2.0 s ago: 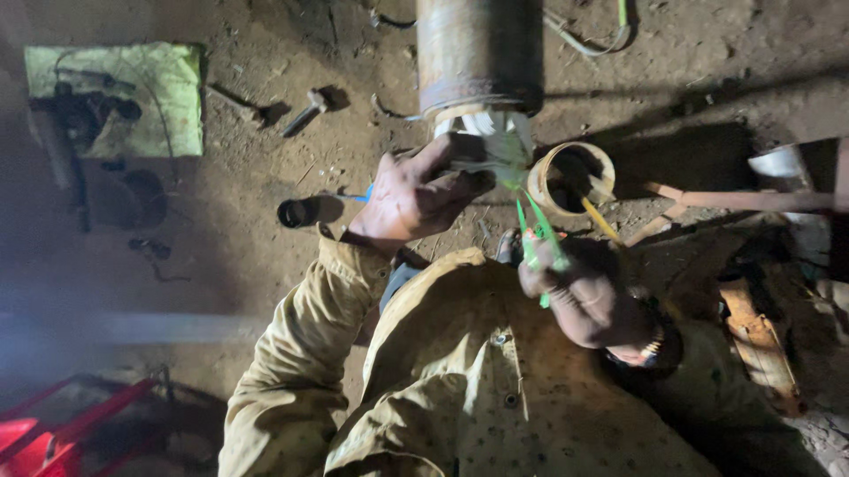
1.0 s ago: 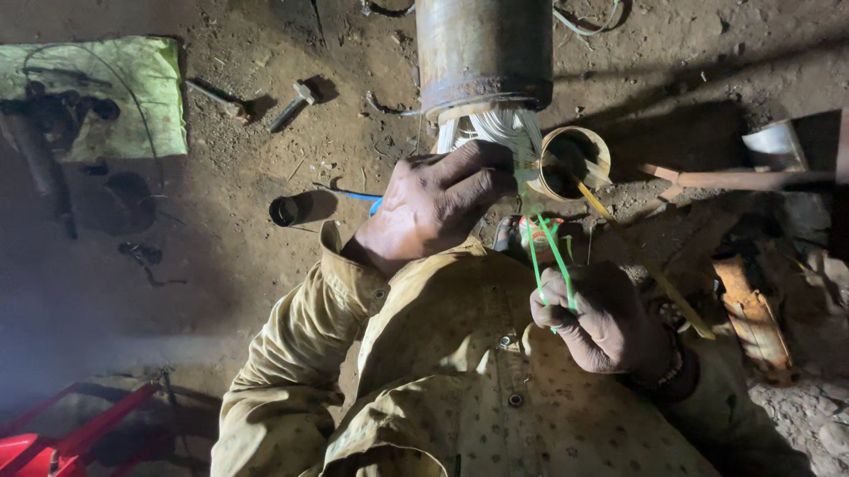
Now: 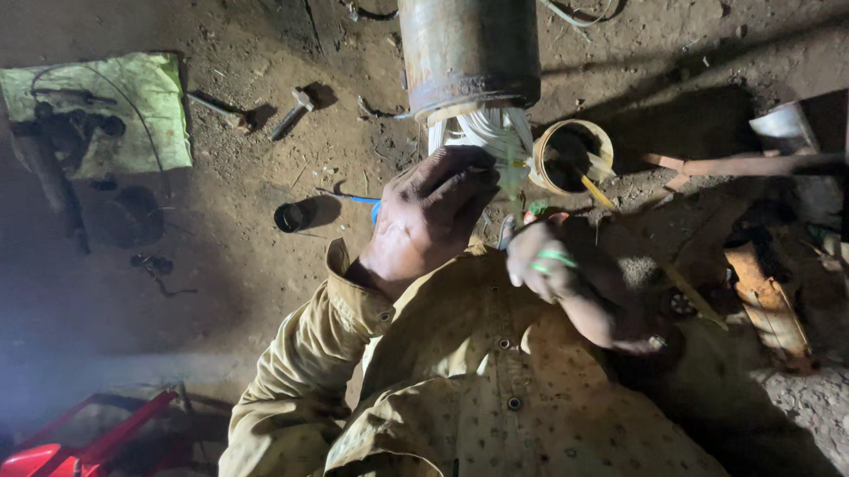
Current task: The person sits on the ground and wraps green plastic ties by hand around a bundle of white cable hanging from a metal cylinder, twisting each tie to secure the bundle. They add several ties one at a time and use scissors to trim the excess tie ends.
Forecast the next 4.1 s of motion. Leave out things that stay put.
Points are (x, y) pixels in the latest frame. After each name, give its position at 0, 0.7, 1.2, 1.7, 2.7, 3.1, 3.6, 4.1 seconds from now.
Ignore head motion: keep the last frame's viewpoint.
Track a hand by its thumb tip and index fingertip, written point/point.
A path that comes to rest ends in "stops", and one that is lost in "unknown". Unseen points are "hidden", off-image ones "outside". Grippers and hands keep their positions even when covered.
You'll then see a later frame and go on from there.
green plastic tie: (515, 205) (508, 177) (473, 180) (478, 178) (485, 218) (481, 187) (488, 191) (490, 193)
left hand: (486, 197)/(492, 179) (478, 177)/(489, 155) (453, 167)/(433, 170) (474, 197)/(482, 189) (467, 208)/(470, 207) (460, 208)/(459, 205) stops
right hand: (531, 260)/(523, 264) (498, 245)/(502, 259) (472, 273)/(485, 270) (471, 288)/(472, 265) (515, 296)/(521, 315) (557, 228)/(529, 242) (499, 209)/(500, 209) (496, 209)/(508, 249)

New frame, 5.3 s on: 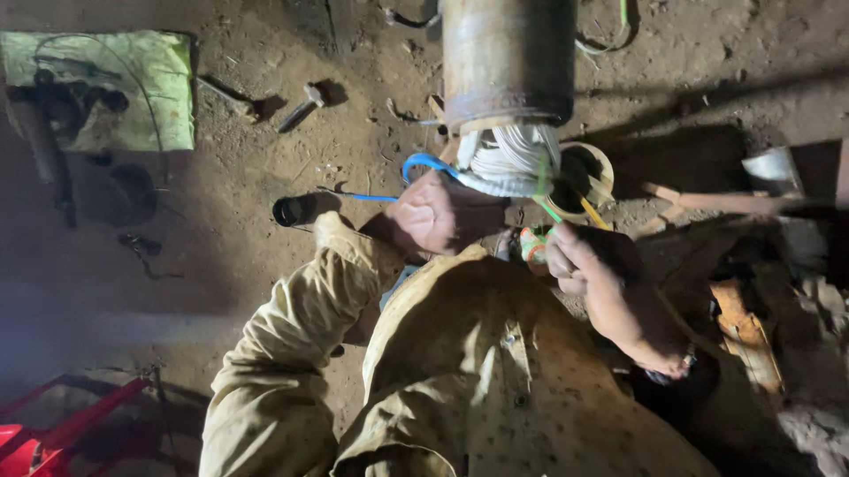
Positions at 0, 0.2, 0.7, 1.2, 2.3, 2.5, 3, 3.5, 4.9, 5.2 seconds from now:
green plastic tie: (544, 200) (547, 203) (548, 194) (547, 184) (521, 191) (533, 195) (537, 189) (459, 227) (570, 195) (560, 205)
left hand: (476, 228)/(481, 217) (483, 235)/(490, 222) (484, 267)/(493, 249) (534, 275)/(542, 242) (485, 229)/(464, 189) (489, 218)/(489, 202) (503, 217)/(508, 211) (494, 232)/(499, 214) (550, 266)/(539, 249) (523, 315)/(540, 292)
right hand: (563, 231)/(573, 270) (585, 222)/(596, 261) (588, 192)/(597, 234) (531, 266)/(529, 252) (512, 259)/(521, 220) (511, 276)/(500, 262) (596, 229)/(580, 225) (469, 222)/(464, 210) (718, 195)/(715, 245) (583, 286)/(603, 282)

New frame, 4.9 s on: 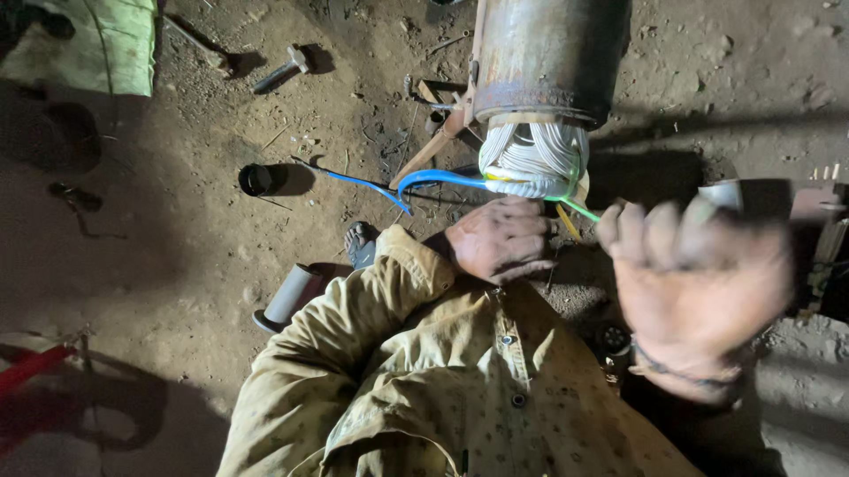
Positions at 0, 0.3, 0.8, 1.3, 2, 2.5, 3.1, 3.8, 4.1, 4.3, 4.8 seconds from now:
green plastic tie: (570, 203) (555, 211) (537, 203) (525, 195) (526, 202) (524, 214) (568, 202) hidden hidden hidden (573, 217)
left hand: (535, 269)/(527, 251) (504, 314)/(523, 293) (512, 341)/(548, 331) (521, 350)/(551, 331) (507, 366)/(542, 334) (565, 367)/(599, 346) (616, 215)/(596, 219) (660, 239)/(639, 238) (652, 189)/(634, 188) (652, 192)/(635, 190) (492, 254)/(493, 264)
right hand: (721, 223)/(705, 268) (572, 292)/(589, 290) (540, 220)/(493, 220) (513, 221)/(496, 208) (512, 210)/(495, 206) (495, 199)/(490, 206) (531, 227)/(512, 231) (519, 205)/(517, 205) (515, 211)/(499, 213) (504, 204)/(491, 201) (610, 277)/(589, 273)

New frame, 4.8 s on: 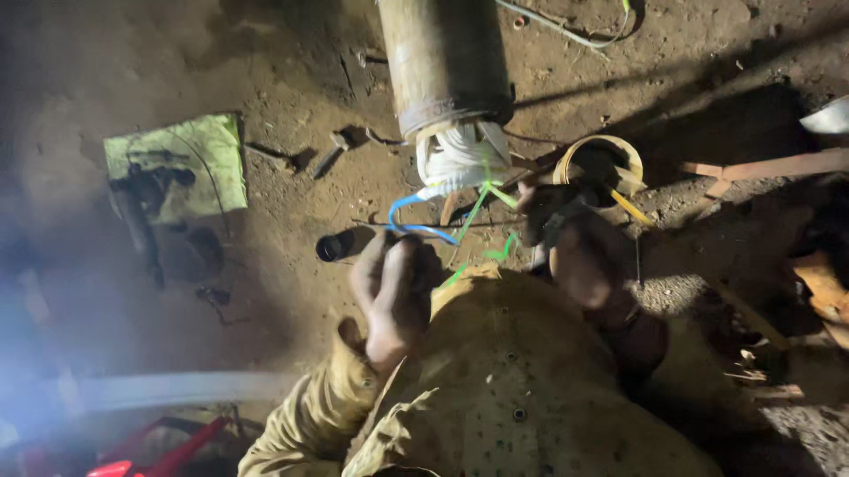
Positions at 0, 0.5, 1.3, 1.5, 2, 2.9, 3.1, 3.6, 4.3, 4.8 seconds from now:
green plastic tie: (487, 189) (480, 176) (513, 21) (482, 99) (495, 158) (495, 194) (495, 206) (504, 218) (498, 195) (498, 161)
left hand: (414, 243)/(425, 252) (484, 182)/(487, 141) (498, 187)/(484, 162) (495, 191)/(481, 159) (481, 186)/(472, 159) (468, 216)/(469, 184) (480, 183)/(482, 165) (485, 191)/(481, 172) (494, 231)/(486, 217) (497, 252)/(482, 261)
right hand: (550, 235)/(538, 238) (533, 82)/(534, 123) outside/(527, 56) outside/(519, 52) (583, 90)/(576, 131) (514, 227)/(506, 232) (567, 203)/(558, 243) (547, 264)/(543, 284) (620, 201)/(616, 241) outside/(583, 84)

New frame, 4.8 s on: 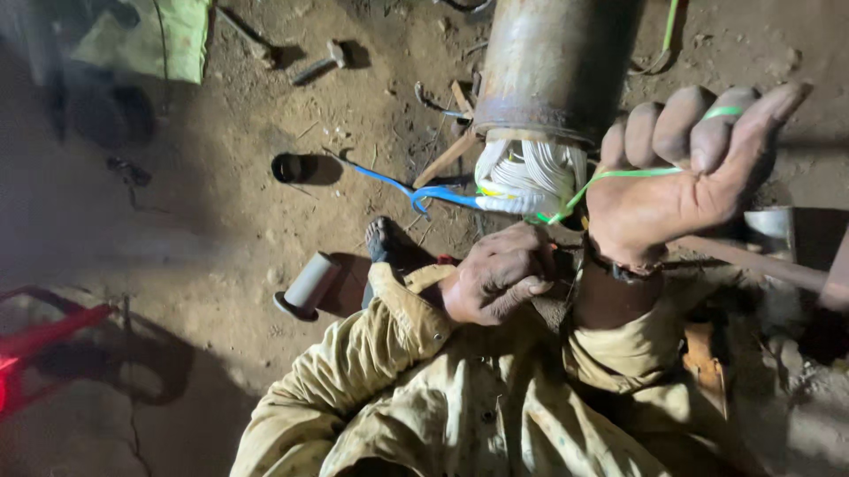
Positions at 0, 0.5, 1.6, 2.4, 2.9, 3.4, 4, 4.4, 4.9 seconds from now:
green plastic tie: (573, 201) (582, 175) (535, 221) (544, 215) (538, 213) (545, 224) (536, 219) (527, 215) (519, 206)
left hand: (535, 287)/(513, 286) (532, 271)/(516, 270) (497, 204)/(515, 181) (505, 226)/(518, 207) (515, 217)/(534, 209) (522, 217)/(525, 204) (520, 222)/(528, 200) (512, 236)/(511, 208) (493, 237)/(495, 222)
right hand: (796, 119)/(699, 174) (812, 66)/(705, 120) (675, 192)/(694, 137) (525, 227)/(512, 245) (523, 233)/(526, 242) (553, 253)/(548, 235) (494, 269)/(500, 265) (499, 267)/(512, 259) (508, 267)/(507, 236)

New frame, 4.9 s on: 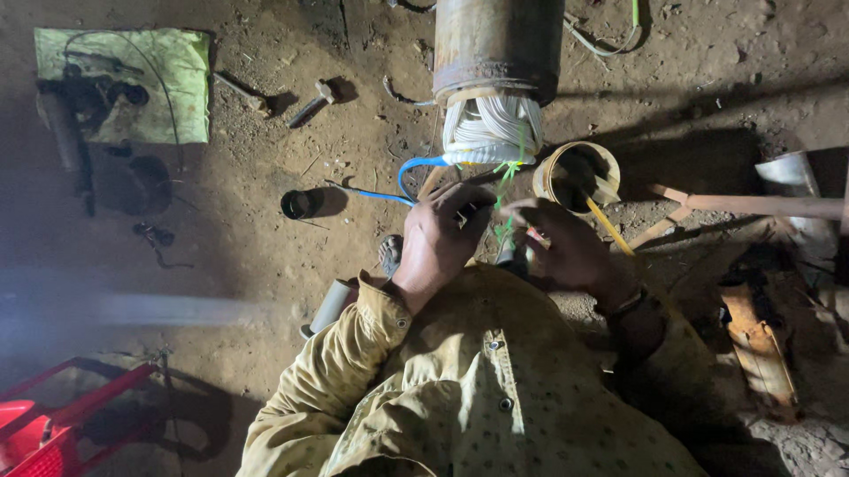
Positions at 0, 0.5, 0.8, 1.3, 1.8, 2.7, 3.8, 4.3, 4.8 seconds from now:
green plastic tie: (508, 175) (512, 174) (507, 179) (512, 179) (516, 178) (511, 180) (529, 169) (488, 190) (431, 203)
left hand: (490, 211)/(488, 196) (501, 215)/(499, 200) (494, 226)/(503, 217) (500, 256)/(518, 227) (503, 237)/(506, 225) (498, 227)/(483, 185) (489, 260)/(498, 240) (491, 212)/(496, 211) (442, 230)/(441, 229)
right hand: (513, 242)/(507, 213) (507, 238)/(502, 237) (537, 212)/(531, 203) (543, 250)/(527, 231) (553, 200)/(562, 184) (602, 199)/(587, 213) (598, 160)/(604, 182) (619, 305)/(618, 279) outside

